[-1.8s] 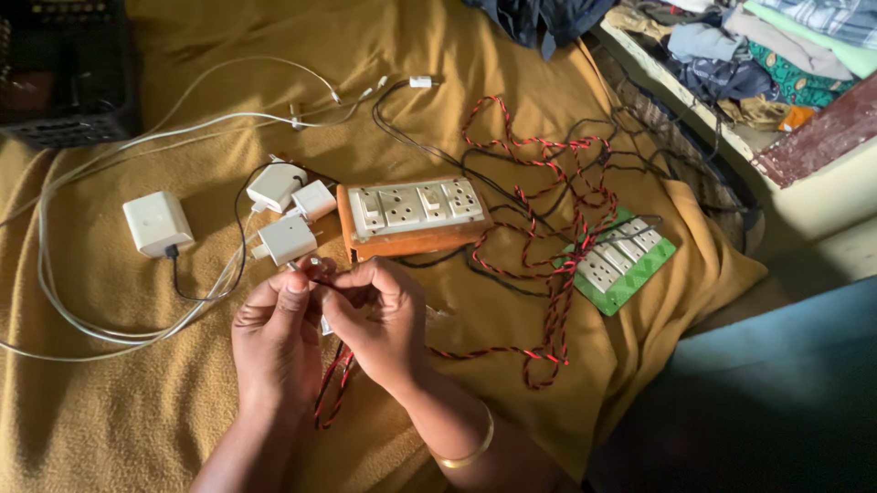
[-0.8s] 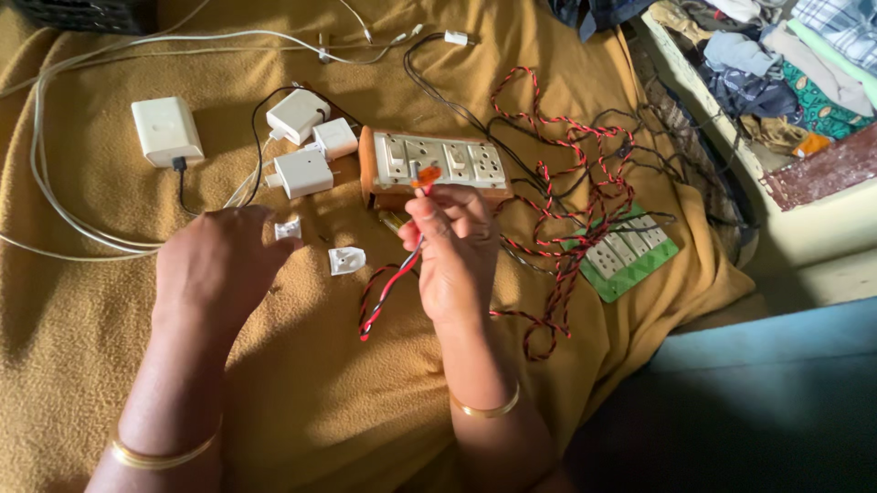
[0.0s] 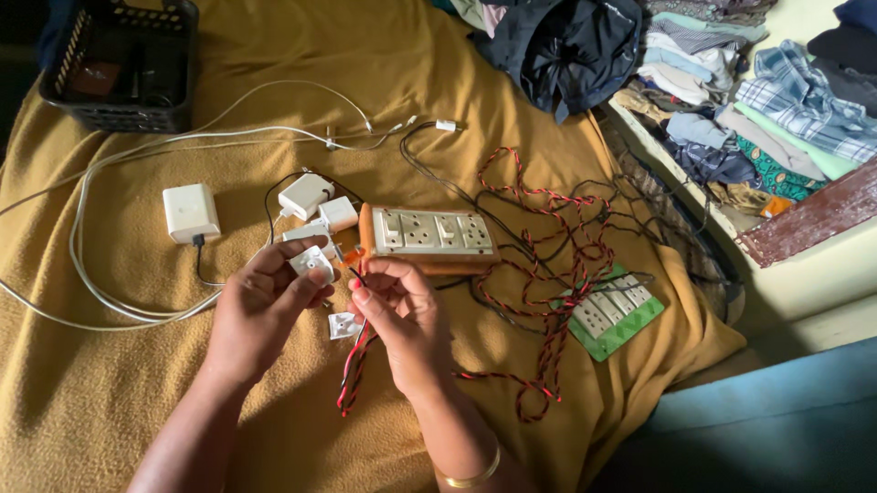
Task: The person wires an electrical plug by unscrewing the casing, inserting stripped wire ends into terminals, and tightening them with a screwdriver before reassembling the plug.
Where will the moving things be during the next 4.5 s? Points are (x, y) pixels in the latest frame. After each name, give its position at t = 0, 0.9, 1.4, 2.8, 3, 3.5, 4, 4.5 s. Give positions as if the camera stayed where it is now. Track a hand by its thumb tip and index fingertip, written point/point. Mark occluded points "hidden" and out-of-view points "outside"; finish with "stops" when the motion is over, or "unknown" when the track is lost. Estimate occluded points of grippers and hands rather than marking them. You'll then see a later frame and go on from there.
orange two-pin plug insert: (354, 256) (335, 261) (336, 259) (330, 260) (330, 261) (334, 269) (343, 283) (345, 292)
white plug casing half: (311, 264) (331, 275) (336, 273) (336, 278) (335, 278) hidden hidden hidden
red and black twisted cable: (349, 377) (341, 385) (342, 386) (342, 387) (341, 387) (343, 386) (333, 385) (329, 403)
left hand: (315, 274)/(320, 246) (324, 281)/(332, 259) (333, 286)/(331, 253) (319, 272)/(329, 260) (316, 273)/(330, 261) (327, 284)/(335, 264) (337, 299)/(338, 273) (344, 308)/(344, 289)
right hand: (362, 296)/(369, 273) (349, 300)/(354, 291) (352, 297)/(353, 289) (354, 300)/(352, 283) (349, 298)/(351, 283) (352, 295)/(354, 284) (359, 299)/(365, 290) (362, 294)/(379, 289)

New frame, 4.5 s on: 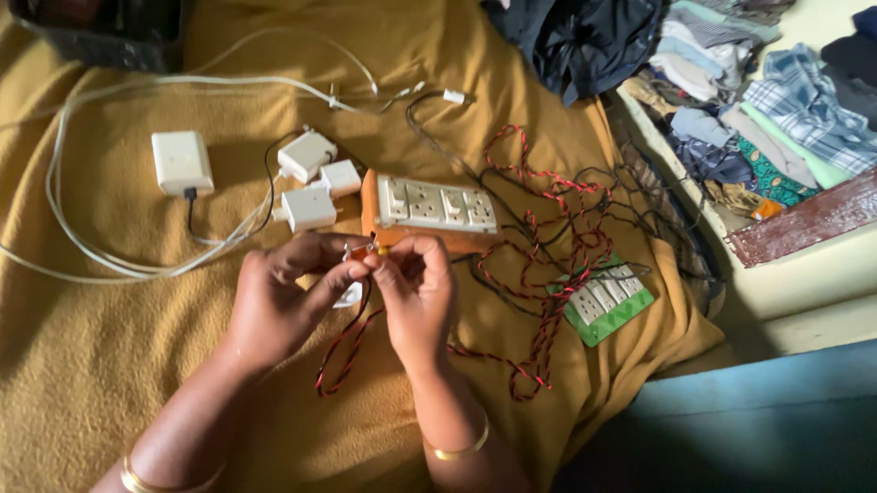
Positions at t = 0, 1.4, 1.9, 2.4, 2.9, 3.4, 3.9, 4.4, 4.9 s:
orange two-pin plug insert: (358, 252) (323, 232) (315, 227) (313, 224) (308, 222) (311, 223) (308, 224) (312, 227) (313, 230)
white plug casing half: (348, 294) (348, 294) (348, 294) (348, 294) (325, 293) (321, 297) (358, 281) (366, 276) (355, 280)
red and black twisted cable: (333, 363) (310, 373) (307, 378) (310, 381) (307, 382) stops
left hand: (357, 269)/(356, 249) (321, 238)/(325, 234) (313, 231)/(318, 236) (310, 226)/(318, 230) (310, 227)/(316, 228) (312, 231)/(318, 232) (311, 236)/(311, 225) (313, 239)/(315, 229) (314, 240)/(316, 231)
right hand: (375, 257)/(391, 254) (334, 279)/(338, 278) (330, 279)/(337, 267) (331, 309)/(342, 286) (331, 308)/(345, 293) (331, 304)/(335, 283) (366, 265)/(369, 256) (340, 287)/(373, 286) (351, 285)/(370, 270)

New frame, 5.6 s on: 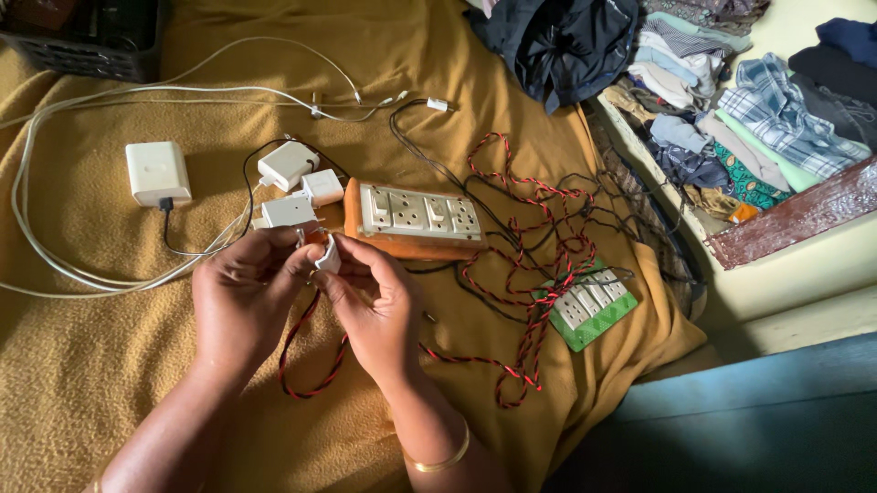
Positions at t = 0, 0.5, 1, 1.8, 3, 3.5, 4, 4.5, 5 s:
orange two-pin plug insert: (311, 240) (329, 243) (340, 247) (302, 230) (267, 211) (279, 221) (324, 247) (325, 241) (333, 246)
white plug casing half: (327, 256) (339, 253) (341, 255) (314, 249) (281, 226) (289, 235) (325, 256) stops
red and black twisted cable: (292, 389) (297, 386) (298, 384) (308, 389) (284, 370) (278, 377) (289, 386) stops
left hand: (314, 253)/(312, 240) (318, 261)/(321, 241) (321, 267)/(328, 242) (301, 247)/(303, 237) (278, 225)/(286, 217) (285, 236)/(291, 222) (326, 261)/(335, 247) (329, 270)/(325, 248) (328, 274)/(326, 234)
right hand: (325, 276)/(336, 237) (336, 274)/(348, 239) (339, 270)/(354, 243) (319, 278)/(326, 276) (311, 273)/(308, 257) (343, 265)/(342, 255) stops

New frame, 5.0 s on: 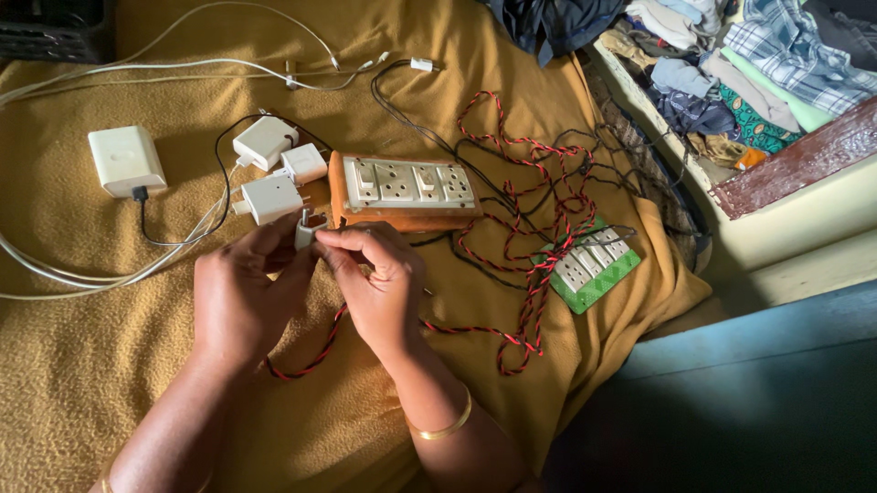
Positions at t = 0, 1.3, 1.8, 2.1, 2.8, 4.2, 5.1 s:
orange two-pin plug insert: (314, 220) (312, 219) (317, 224) (322, 226) (314, 214) (339, 293) (350, 336)
white plug casing half: (307, 237) (307, 236) (310, 239) (315, 241) (314, 230) (330, 281) (335, 298)
red and black twisted cable: (285, 375) (283, 380) (284, 379) (283, 381) (292, 381) (492, 345) (282, 246)
left hand: (311, 251)/(304, 208) (315, 252)/(311, 231) (311, 254)/(307, 218) (312, 257)/(305, 211) (319, 247)/(317, 227) (305, 301)/(304, 274) (320, 334)/(335, 337)
right hand: (328, 242)/(326, 233) (324, 247)/(336, 235) (329, 248)/(341, 238) (335, 249)/(356, 241) (350, 238)/(355, 228) (367, 269)/(375, 258) (383, 303)/(352, 297)

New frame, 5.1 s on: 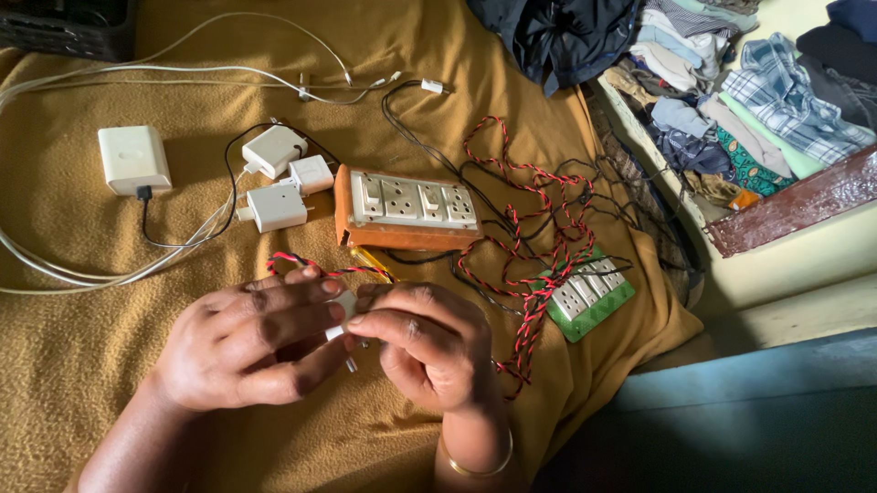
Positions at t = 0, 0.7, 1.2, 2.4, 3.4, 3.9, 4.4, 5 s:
orange two-pin plug insert: (354, 353) (352, 353) (352, 353) (247, 185) (277, 195) (278, 197) (277, 197) (271, 194)
white plug casing half: (341, 315) (340, 313) (339, 312) (252, 203) (276, 211) (277, 213) (274, 214) (268, 210)
yellow screwdriver: (373, 264) (373, 264) (373, 264) hidden (351, 267) (349, 269) (346, 260) (335, 263)
red and black twisted cable: (295, 262) (297, 258) (297, 259) (282, 325) (293, 318) (292, 319) (294, 319) (285, 321)
left hand: (323, 350)/(339, 354) (320, 350)/(341, 353) (323, 346)/(339, 348) (250, 210)/(254, 209) (284, 227)/(271, 216) (282, 231)/(271, 216) (282, 227)/(265, 216) (273, 222)/(254, 214)
right hand: (389, 323)/(361, 315) (379, 324)/(357, 314) (384, 321)/(364, 314) (357, 263)/(370, 246) (353, 284)/(382, 278) (349, 284)/(379, 279) (345, 280)/(367, 264) (322, 279)/(356, 269)

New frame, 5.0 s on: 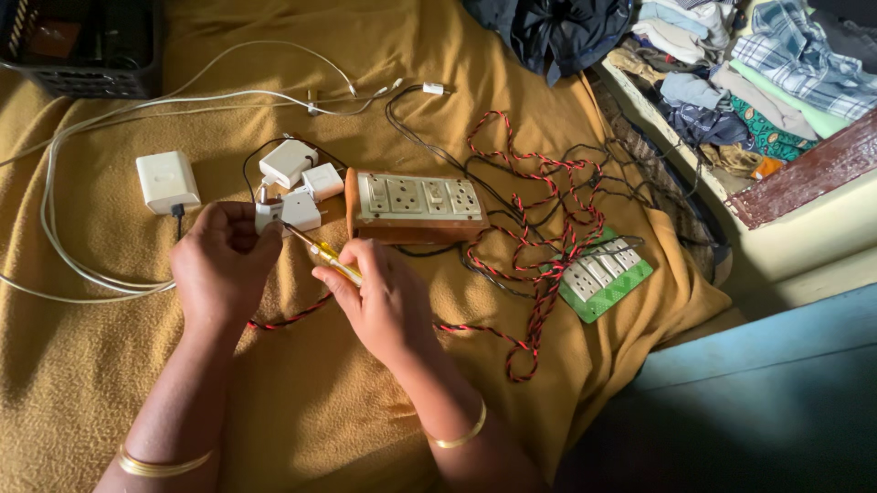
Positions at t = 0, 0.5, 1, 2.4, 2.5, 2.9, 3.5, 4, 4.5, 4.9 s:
orange two-pin plug insert: (270, 200) (286, 210) (284, 209) (290, 212) (286, 210) (288, 213) (292, 214) stops
white plug casing half: (269, 215) (282, 225) (281, 224) (285, 228) (283, 225) (284, 229) (287, 229) stops
yellow screwdriver: (329, 256) (327, 245) (341, 250) (345, 256) (340, 256) (341, 256) (342, 262) (339, 267) (339, 260) (344, 269)
left hand: (273, 226)/(256, 220) (286, 236)/(270, 227) (289, 233)/(270, 227) (293, 241)/(272, 230) (291, 238)/(270, 227) (290, 239)/(269, 228) (294, 242)/(273, 230) stops
right hand: (316, 271)/(347, 259) (338, 259)/(342, 248) (338, 255)/(353, 249) (330, 259)/(347, 247) (326, 264)/(347, 248) (332, 262)/(349, 252) (333, 265)/(347, 253) (338, 272)/(337, 250) (331, 269)/(339, 248) (321, 276)/(346, 259)

